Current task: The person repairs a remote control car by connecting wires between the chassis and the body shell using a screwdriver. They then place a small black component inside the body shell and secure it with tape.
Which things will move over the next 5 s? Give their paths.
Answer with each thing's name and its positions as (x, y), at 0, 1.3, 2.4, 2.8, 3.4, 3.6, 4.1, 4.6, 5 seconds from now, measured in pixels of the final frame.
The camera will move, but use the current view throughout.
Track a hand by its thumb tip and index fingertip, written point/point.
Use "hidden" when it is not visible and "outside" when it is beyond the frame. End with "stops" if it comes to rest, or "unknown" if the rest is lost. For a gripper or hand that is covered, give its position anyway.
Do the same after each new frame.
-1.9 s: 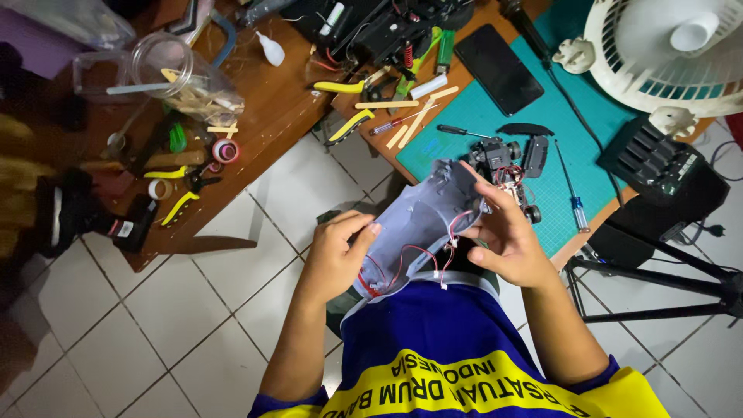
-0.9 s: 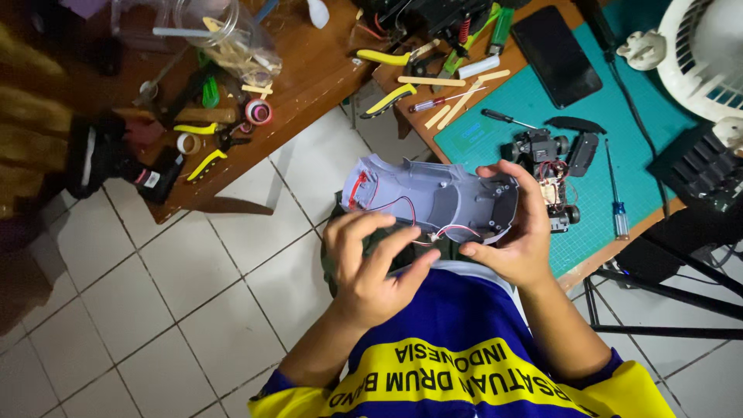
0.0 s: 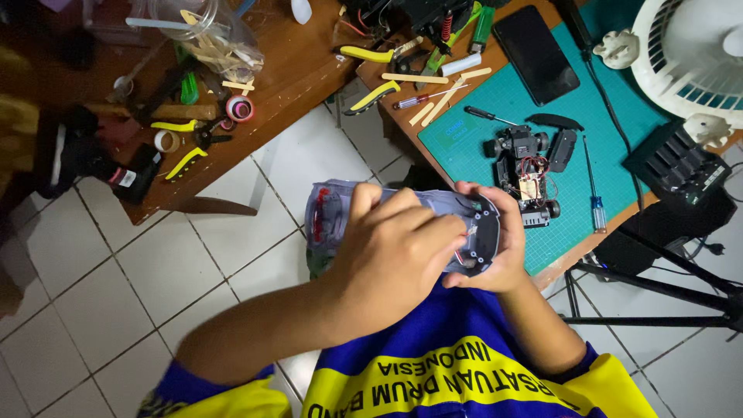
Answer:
gray toy car body shell with wires: (404, 223) (408, 233) (410, 220) (414, 225) (419, 223) (417, 222) (417, 202) stops
left hand: (462, 247)/(456, 236) (456, 249)/(471, 224) (470, 233)/(463, 227) (463, 228)/(465, 220) (446, 230)/(460, 212) (471, 226)/(459, 215) (470, 214)/(464, 208) (476, 213)/(473, 208) (476, 211)/(476, 209)
right hand: (451, 287)/(482, 190) (461, 292)/(494, 206) (449, 282)/(493, 204) (460, 284)/(490, 196) (468, 280)/(491, 187) (462, 279)/(491, 190) (449, 266)/(495, 198) stops

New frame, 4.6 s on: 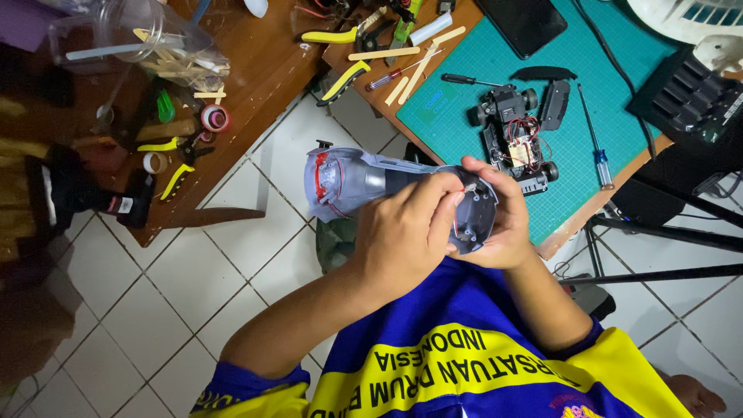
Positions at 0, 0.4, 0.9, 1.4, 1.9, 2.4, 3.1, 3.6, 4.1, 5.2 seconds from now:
gray toy car body shell with wires: (399, 193) (399, 193) (398, 194) (397, 196) (397, 197) (399, 198) (398, 198) (401, 230) (441, 246) (451, 247)
left hand: (457, 198)/(455, 192) (457, 195)/(458, 193) (462, 205)/(463, 190) (461, 205)/(459, 195) (461, 204)/(455, 191) (462, 205)/(459, 192) (460, 203)/(467, 186) (456, 206)/(453, 186) (438, 221)/(441, 193) (434, 207)/(435, 195)
right hand: (446, 254)/(485, 173) (445, 253)/(484, 179) (445, 255)/(485, 182) (443, 254)/(485, 184) (442, 256)/(483, 182) (441, 258)/(483, 184) (442, 256)/(482, 186) (448, 241)/(472, 175) (456, 224)/(454, 182) (453, 204)/(447, 174)

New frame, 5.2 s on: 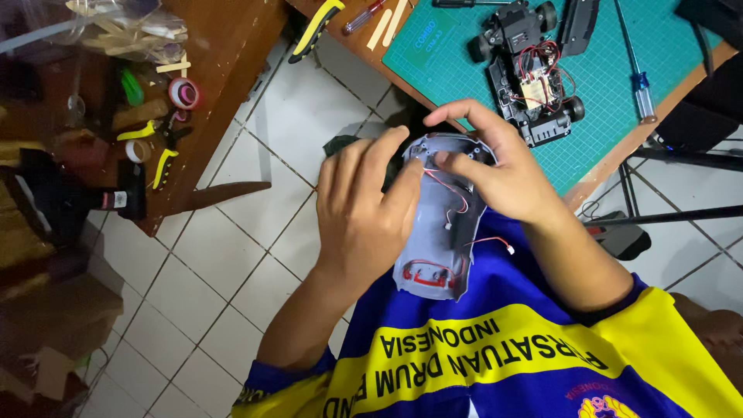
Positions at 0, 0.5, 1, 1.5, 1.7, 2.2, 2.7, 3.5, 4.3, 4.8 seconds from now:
gray toy car body shell with wires: (442, 216) (449, 217) (445, 235) (432, 239) (436, 240) (435, 235) (437, 235) (441, 237) stops
left hand: (413, 173)/(412, 160) (425, 180)/(415, 164) (421, 225)/(411, 173) (419, 239)/(407, 204) (422, 241)/(408, 200) (427, 242)/(410, 204) (430, 244)/(412, 207) (434, 247)/(414, 209) (443, 248)/(416, 212) (395, 230)/(410, 211)
right hand: (444, 161)/(432, 124) (459, 172)/(447, 128) (438, 185)/(448, 131) (416, 217)/(417, 204) (419, 213)/(422, 204) (420, 213)/(417, 198) (418, 214)/(413, 195) (422, 221)/(412, 196) (426, 224)/(413, 196) (424, 225)/(416, 205)

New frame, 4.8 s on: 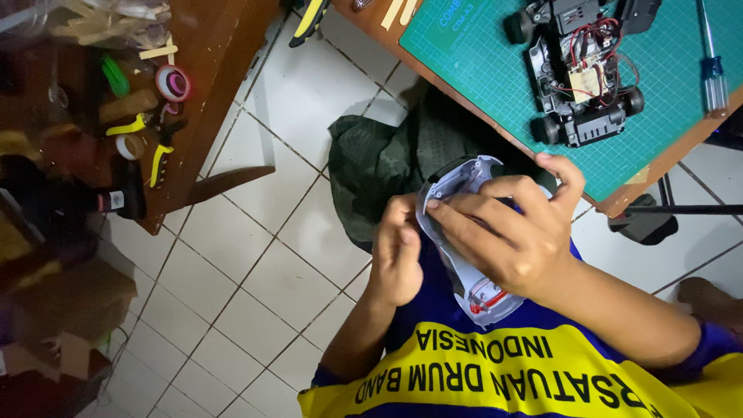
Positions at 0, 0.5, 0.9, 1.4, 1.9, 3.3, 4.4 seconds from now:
gray toy car body shell with wires: (470, 242) (466, 242) (462, 240) (462, 238) (461, 231) stops
left hand: (413, 229)/(431, 199) (405, 230)/(441, 190) (404, 229)/(438, 185) (404, 224)/(440, 184) (398, 223)/(444, 188) (402, 224)/(448, 197) (394, 219)/(447, 186)
right hand: (447, 225)/(438, 203) (441, 225)/(439, 208) (440, 222)/(433, 207) (439, 213)/(432, 202) (435, 214)/(427, 192) (435, 213)/(431, 195) (431, 205)/(432, 192)

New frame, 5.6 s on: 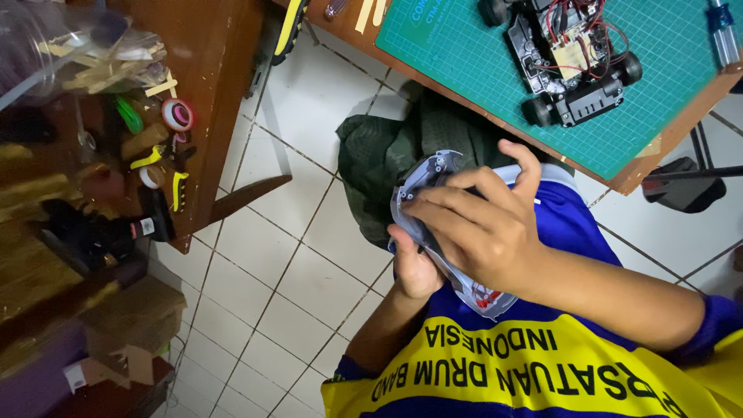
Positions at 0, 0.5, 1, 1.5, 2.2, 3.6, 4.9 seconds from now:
left hand: (390, 232)/(443, 189) (392, 236)/(440, 197) (392, 231)/(434, 194) (403, 220)/(405, 194) (403, 215)/(402, 196) (399, 212)/(405, 188) (406, 209)/(412, 194)
right hand: (418, 218)/(414, 208) (408, 228)/(408, 207) (419, 229)/(409, 209) (427, 227)/(421, 218) (427, 224)/(456, 246) (425, 220)/(427, 203) (431, 224)/(428, 209)

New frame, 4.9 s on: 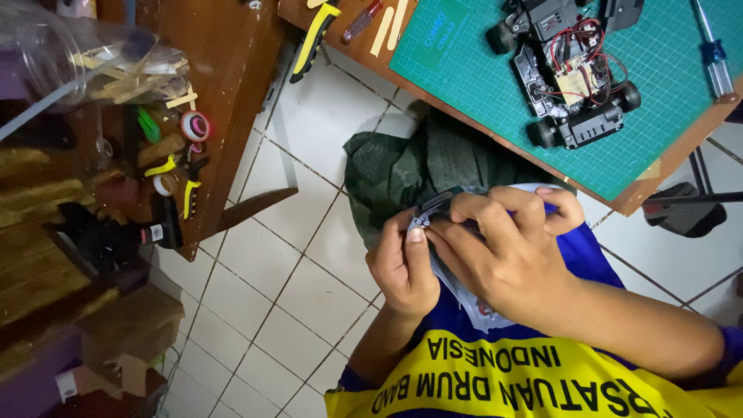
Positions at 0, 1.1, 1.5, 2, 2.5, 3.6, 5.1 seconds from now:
right hand: (439, 241)/(436, 226) (441, 241)/(451, 231) (436, 239)/(448, 229) (440, 236)/(449, 227) (441, 243)/(440, 229) stops

